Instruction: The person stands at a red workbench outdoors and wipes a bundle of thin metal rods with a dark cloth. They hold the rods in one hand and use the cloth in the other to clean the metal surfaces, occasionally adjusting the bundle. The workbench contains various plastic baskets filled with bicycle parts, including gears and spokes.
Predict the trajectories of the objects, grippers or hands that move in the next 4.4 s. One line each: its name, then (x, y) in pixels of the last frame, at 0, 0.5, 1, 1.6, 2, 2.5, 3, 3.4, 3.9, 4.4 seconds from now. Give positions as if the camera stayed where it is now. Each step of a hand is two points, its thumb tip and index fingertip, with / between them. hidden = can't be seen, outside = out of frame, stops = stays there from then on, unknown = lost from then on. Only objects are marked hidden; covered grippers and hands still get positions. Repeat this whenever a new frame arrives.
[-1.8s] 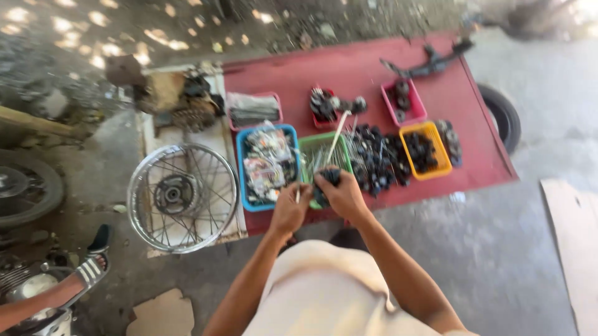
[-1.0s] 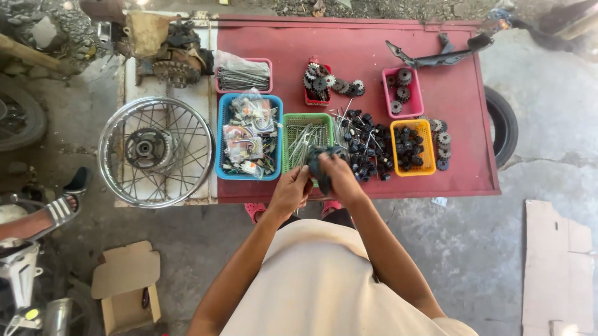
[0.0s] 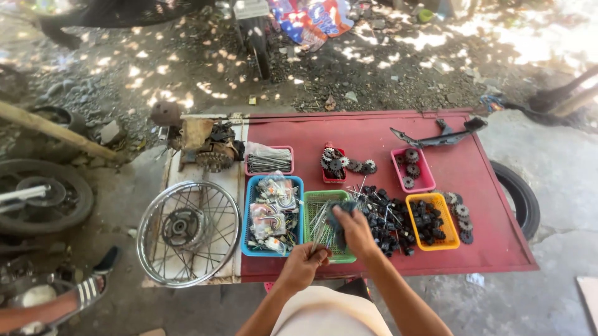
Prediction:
dark cloth: (340, 218) (333, 237) (367, 218) (368, 227) (350, 209) (328, 234) (356, 228) (379, 205) (325, 234) (342, 231)
bundle of thin metal spokes: (317, 243) (315, 227) (336, 216) (337, 231) (311, 231) (302, 231) (333, 217) (349, 232) (305, 223) (312, 225)
left hand: (326, 254)/(331, 257) (325, 250)/(322, 246) (352, 241)/(351, 239) (358, 250)/(356, 251) (316, 251)/(319, 253) (314, 251)/(311, 250) (345, 241)/(349, 239) (359, 249)/(363, 249) (318, 247)/(316, 244) (327, 251)/(325, 247)
right hand: (338, 210)/(332, 212) (334, 232)/(327, 235) (369, 202)/(360, 208) (367, 211)/(357, 219) (349, 200)/(340, 204) (326, 223)/(319, 229) (353, 227)/(345, 228) (378, 198)/(370, 204) (322, 228)/(316, 226) (340, 218)/(335, 227)

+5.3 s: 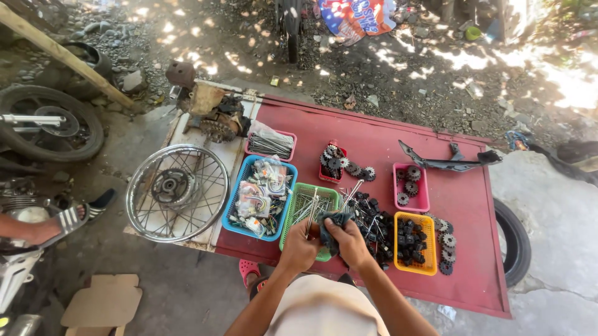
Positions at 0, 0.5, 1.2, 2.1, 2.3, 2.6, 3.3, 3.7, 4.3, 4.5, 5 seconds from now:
dark cloth: (334, 228) (312, 213) (321, 223) (327, 225) (337, 203) (304, 223) (352, 216) (337, 232) (324, 229) (316, 229) (324, 233)
bundle of thin metal spokes: (312, 215) (291, 201) (300, 207) (307, 216) (300, 221) (282, 209) (303, 216) (314, 234) (294, 218) (305, 224) (314, 226)
left hand: (321, 241)/(321, 238) (302, 227)/(301, 225) (308, 231)/(306, 230) (316, 239)/(315, 240) (304, 239)/(306, 242) (291, 234)/(288, 234) (314, 231)/(318, 233) (322, 235)/(327, 241) (294, 223)/(306, 232) (304, 229)/(310, 246) (308, 235)/(310, 255)
right hand: (328, 222)/(321, 220) (307, 199)/(305, 211) (319, 208)/(316, 218) (319, 211)/(319, 221) (335, 191)/(332, 201) (305, 208)/(299, 216) (349, 215)/(346, 201) (328, 227)/(327, 227) (331, 213)/(321, 220) (309, 221)/(307, 230) (319, 224)/(317, 231)

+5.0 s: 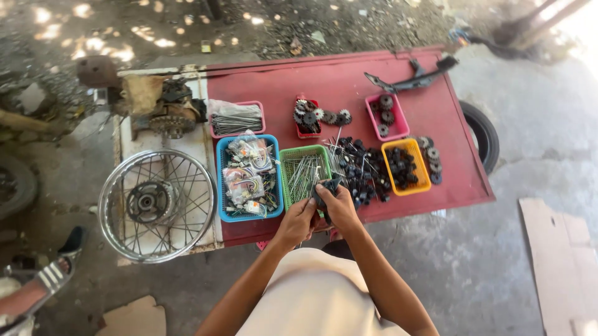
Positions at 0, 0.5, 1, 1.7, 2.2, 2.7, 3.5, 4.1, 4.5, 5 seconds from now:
dark cloth: (325, 191) (341, 184) (332, 182) (350, 171) (349, 182) (348, 182) (330, 181) (331, 188) (356, 165) (356, 166)
bundle of thin metal spokes: (314, 189) (327, 192) (306, 195) (312, 196) (323, 185) (326, 175) (309, 179) (310, 183) (323, 180) (334, 183)
left hand: (311, 199)/(320, 217) (329, 198)/(343, 214) (323, 207)/(326, 207) (314, 218)/(318, 221) (327, 208)/(328, 208) (340, 196)/(339, 195) (319, 202)/(320, 198) (321, 206)/(321, 201) (339, 196)/(338, 196) (344, 200)/(346, 198)
right hand: (318, 185)/(318, 192) (333, 180)/(333, 184) (337, 169)/(327, 177) (353, 161)/(342, 169) (348, 171)/(340, 170) (343, 179)/(335, 183) (326, 175)/(321, 175) (330, 179)/(323, 180) (358, 154)/(346, 158) (354, 163)/(346, 158)

